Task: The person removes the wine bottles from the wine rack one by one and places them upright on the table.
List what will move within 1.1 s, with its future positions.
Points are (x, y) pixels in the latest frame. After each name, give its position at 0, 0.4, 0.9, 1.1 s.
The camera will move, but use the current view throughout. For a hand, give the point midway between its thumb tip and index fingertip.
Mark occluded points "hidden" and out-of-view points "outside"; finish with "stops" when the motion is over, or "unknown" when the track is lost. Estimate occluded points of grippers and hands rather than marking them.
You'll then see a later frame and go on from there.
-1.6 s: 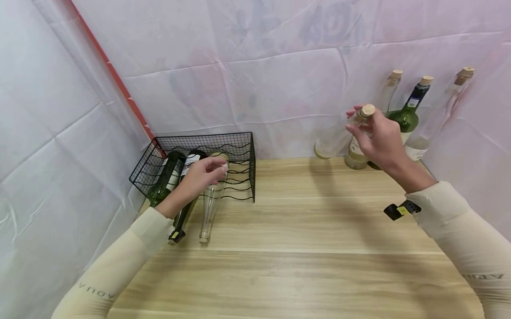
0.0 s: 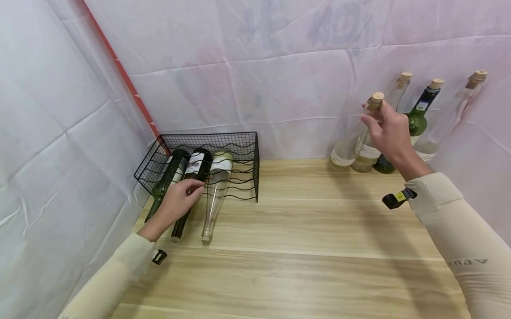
left hand: (209, 188) (199, 189) (188, 189) unknown

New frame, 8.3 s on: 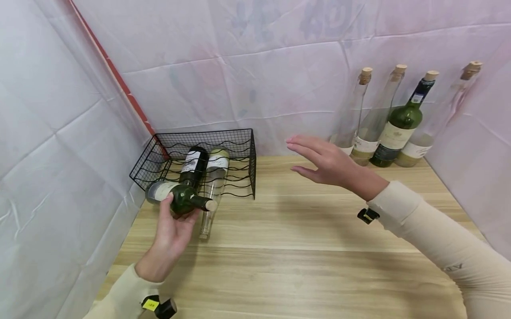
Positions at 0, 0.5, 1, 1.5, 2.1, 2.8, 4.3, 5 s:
green wine bottle with cream and grey label: (176, 195) (184, 193) (197, 187) (213, 178) (225, 170) (231, 159) (323, 111) (335, 124)
left hand: (181, 195) (191, 193) (205, 188) (222, 180) (235, 171) (243, 160) (220, 181) (205, 190)
right hand: (299, 159) (283, 173) (265, 191) (260, 198) (261, 189) (271, 163) (384, 79) (382, 77)

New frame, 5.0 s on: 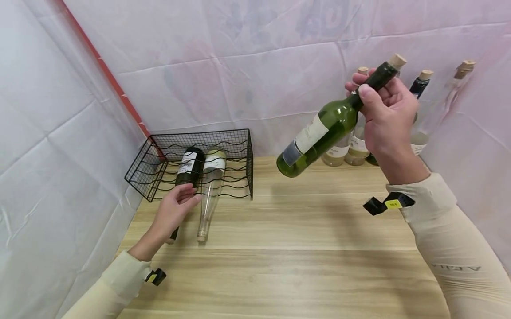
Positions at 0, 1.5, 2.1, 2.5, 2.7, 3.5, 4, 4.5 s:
green wine bottle with cream and grey label: (331, 124) (320, 127) (318, 126) (317, 127) (317, 127) (317, 128) (317, 128) hidden
left hand: (202, 191) (184, 195) (183, 191) (183, 189) (183, 188) (185, 182) (186, 182) unknown
right hand: (377, 78) (337, 90) (333, 93) stops

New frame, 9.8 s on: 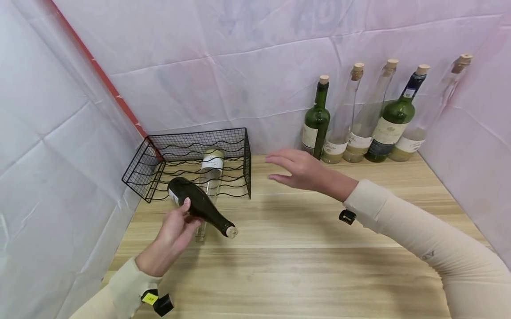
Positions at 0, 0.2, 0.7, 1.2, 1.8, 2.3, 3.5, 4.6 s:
dark tapered wine bottle: (198, 203) (199, 204) (201, 203) (202, 202) (204, 200) (205, 198) (229, 188) (270, 173)
left hand: (195, 201) (196, 202) (197, 201) (198, 199) (200, 199) (198, 203) (199, 199) (197, 190)
right hand: (275, 171) (264, 185) (245, 207) (230, 214) (224, 216) (226, 213) (252, 189) (294, 153)

